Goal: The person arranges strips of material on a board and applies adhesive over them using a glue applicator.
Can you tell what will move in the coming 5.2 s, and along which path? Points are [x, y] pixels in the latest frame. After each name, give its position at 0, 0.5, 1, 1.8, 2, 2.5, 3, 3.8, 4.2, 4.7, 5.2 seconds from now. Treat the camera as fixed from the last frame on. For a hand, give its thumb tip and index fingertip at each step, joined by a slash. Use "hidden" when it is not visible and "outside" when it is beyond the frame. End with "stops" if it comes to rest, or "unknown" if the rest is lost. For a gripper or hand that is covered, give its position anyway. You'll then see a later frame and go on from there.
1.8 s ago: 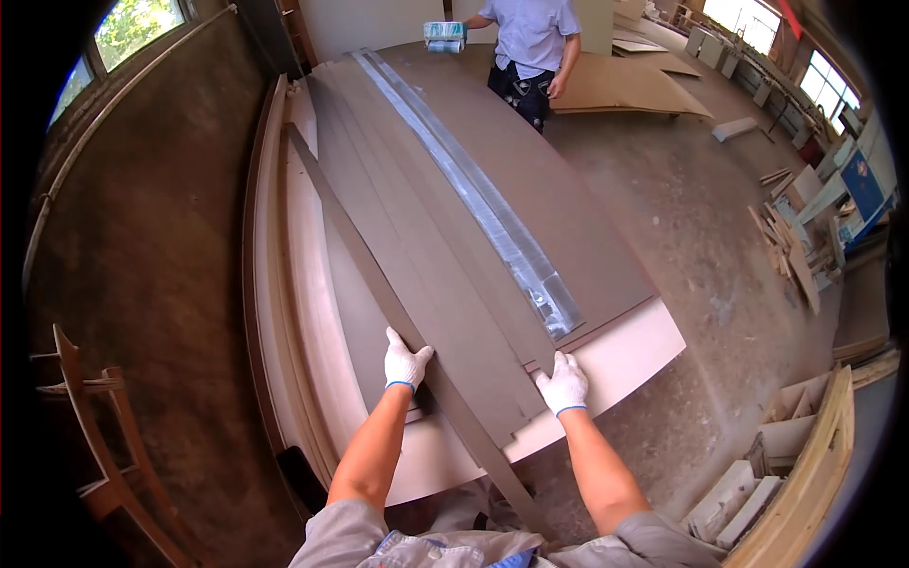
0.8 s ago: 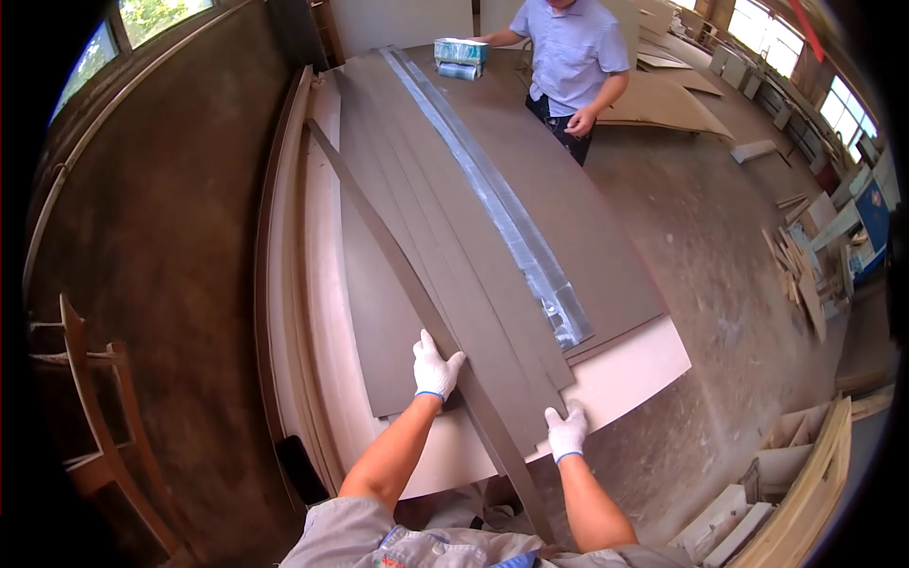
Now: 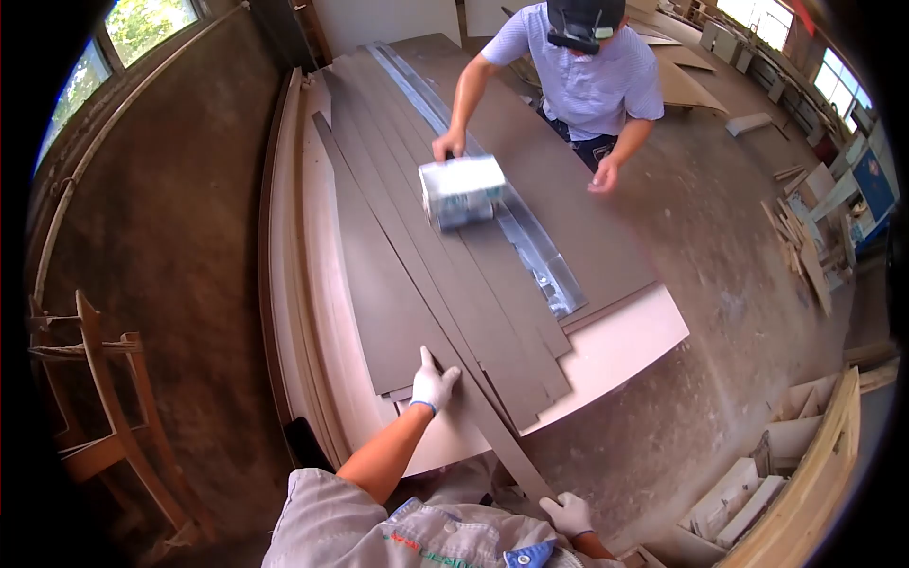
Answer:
long brown veneer strip: [402, 284] [403, 329] [360, 248] [385, 260] [404, 266] [385, 244] [397, 238] [448, 218] [454, 215] [462, 211] [452, 205]
bunch of brown veneer strips: [452, 248] [452, 248] [452, 248] [452, 248] [452, 248] [436, 235] [441, 223] [487, 208] [493, 235] [472, 152] [472, 152]
left hand: [456, 372]/[421, 346] [447, 371]/[419, 346] [401, 288]/[389, 274] [405, 274]/[387, 267] [419, 303]/[399, 290] [423, 294]/[401, 273] [422, 275]/[399, 257] [516, 367]/[478, 327] unknown
right hand: [540, 502]/[554, 510] [521, 522]/[534, 527] [524, 534]/[524, 527] [475, 446]/[475, 460] [471, 416]/[471, 426] [498, 384]/[516, 389] [507, 368]/[527, 365] [574, 354]/[578, 353] [569, 329]/[574, 320] [588, 296]/[591, 283] [586, 302]/[593, 281]

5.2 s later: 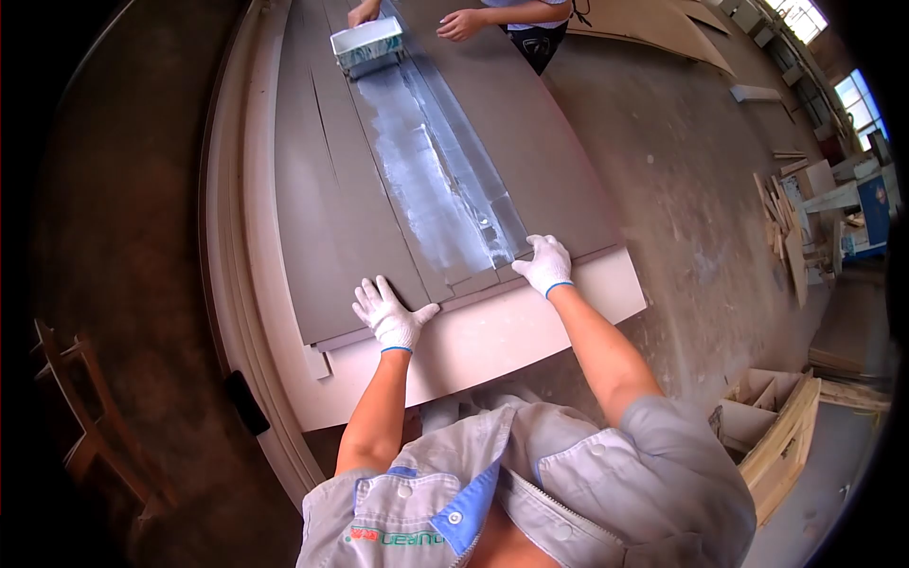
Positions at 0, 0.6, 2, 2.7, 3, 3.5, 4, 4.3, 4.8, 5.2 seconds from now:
long brown veneer strip: [341, 163] [305, 161] [301, 112] stops
left hand: [433, 310]/[376, 278] [403, 319]/[363, 293] [407, 294]/[367, 291] [373, 250]/[344, 245] stops
right hand: [518, 264]/[532, 239] [509, 278]/[533, 240] [495, 276]/[532, 245] stops

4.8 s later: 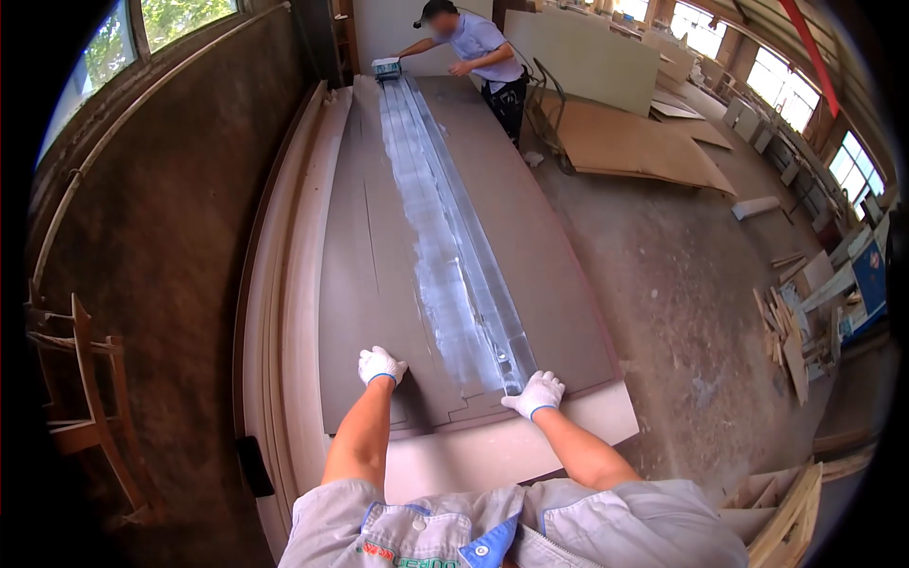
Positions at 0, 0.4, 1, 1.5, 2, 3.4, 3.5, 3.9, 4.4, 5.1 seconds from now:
left hand: [405, 366]/[378, 356] [405, 365]/[377, 356] [404, 364]/[380, 356] [403, 364]/[376, 356] [403, 365]/[376, 355] [403, 365]/[377, 357] [401, 370]/[376, 361] [395, 396]/[378, 385] [388, 415]/[380, 409] [386, 417]/[384, 409]

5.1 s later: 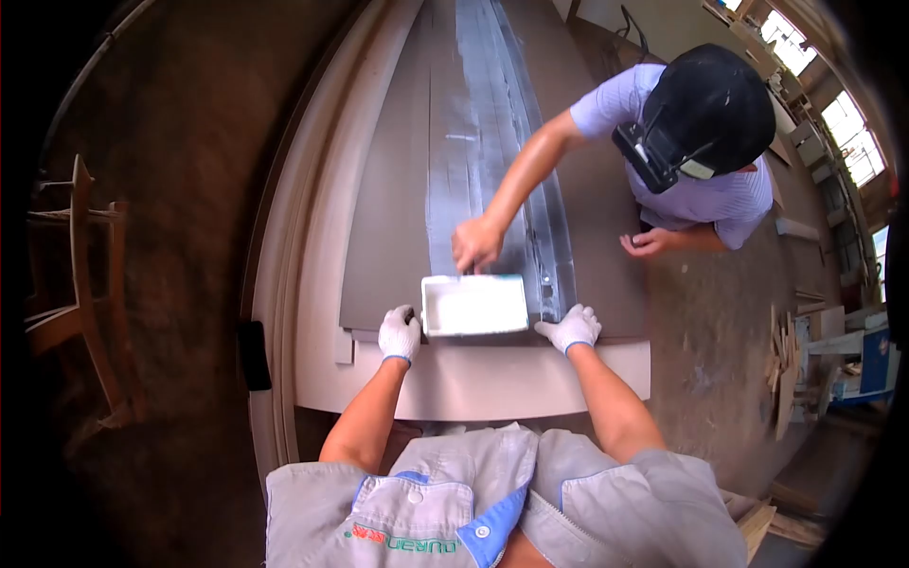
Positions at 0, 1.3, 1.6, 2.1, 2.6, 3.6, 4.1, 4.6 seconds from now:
left hand: [412, 318]/[411, 310] [413, 317]/[409, 306] [413, 318]/[409, 307] [411, 321]/[408, 306] [411, 318]/[411, 307] [408, 324]/[408, 307] [408, 329]/[413, 316] [329, 373]/[330, 364]
right hand: [541, 328]/[579, 311] [542, 326]/[579, 311] [541, 327]/[579, 310] [573, 327]/[579, 306] [581, 330]/[579, 309] [579, 335]/[580, 314] stops

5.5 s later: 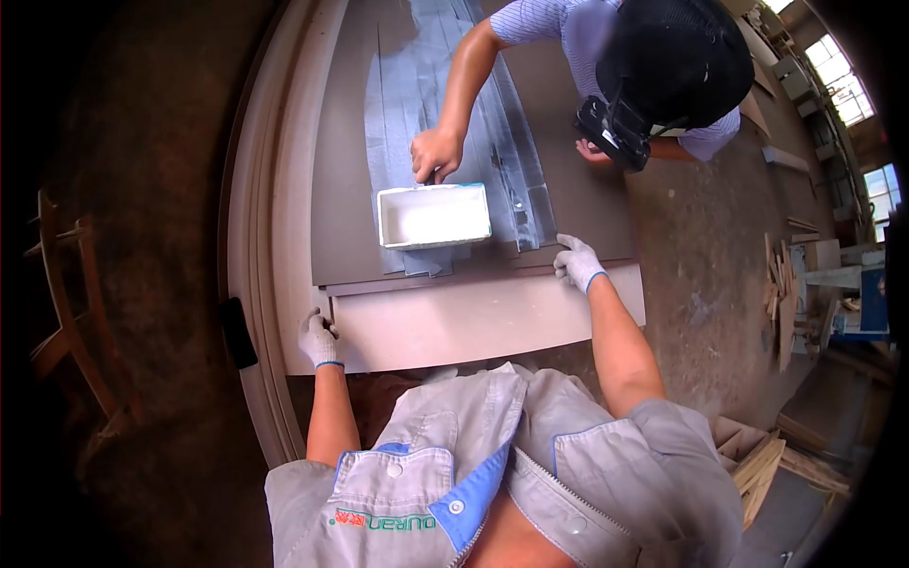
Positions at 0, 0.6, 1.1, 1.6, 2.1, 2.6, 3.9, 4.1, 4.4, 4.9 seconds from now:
left hand: [319, 316]/[319, 306] [378, 266]/[380, 252] stops
right hand: [560, 264]/[559, 238] [562, 266]/[559, 238] [563, 268]/[559, 240] [564, 272]/[560, 241] [567, 274]/[562, 241] [586, 289]/[586, 270] [577, 282]/[578, 257] [577, 284]/[580, 257] [577, 286]/[579, 260] [572, 276]/[574, 247]

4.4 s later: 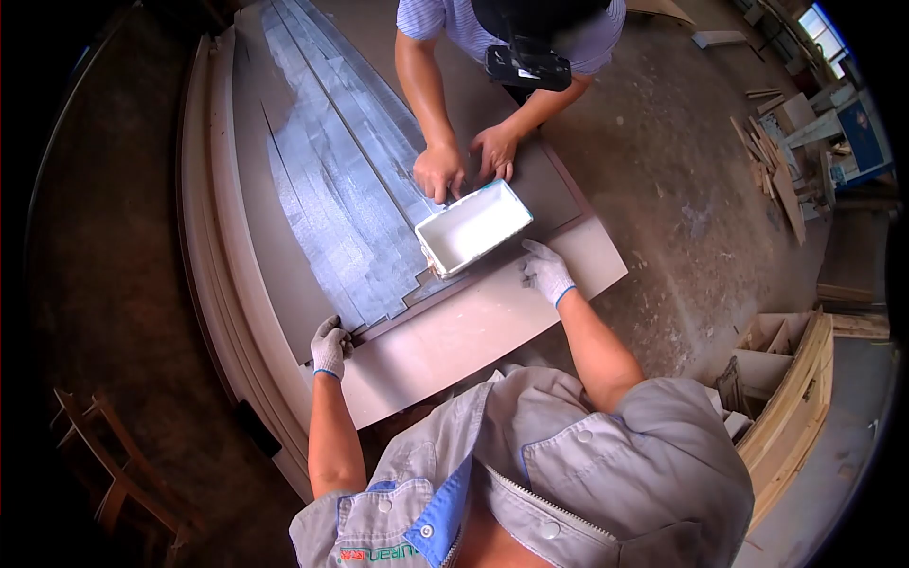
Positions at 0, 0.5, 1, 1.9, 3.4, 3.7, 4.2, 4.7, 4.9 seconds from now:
long brown veneer strip: [283, 192] [283, 192] [283, 187] [290, 227] [279, 201] stops
bunch of brown veneer strips: [347, 163] [347, 163] [366, 166] [349, 189] [329, 150] stops
glue roller applicator with white tub: [473, 229] [473, 229] [473, 229] [473, 229] [473, 229] [473, 229] [473, 229] [269, 140] [270, 145]
left hand: [342, 332]/[338, 316] [342, 332]/[338, 317] [341, 331]/[338, 317] [354, 384]/[347, 371] [460, 427]/[451, 426] [464, 426]/[457, 426] [448, 413]/[443, 413] [444, 418]/[440, 418] [445, 424]/[440, 423]
right hand: [528, 271]/[523, 242] [516, 264]/[512, 233] [488, 251]/[484, 216] [501, 277]/[500, 246] [349, 82]/[339, 77] [326, 59]/[322, 56] [309, 85]/[295, 80] [293, 114]/[287, 111] [301, 118]/[303, 113]

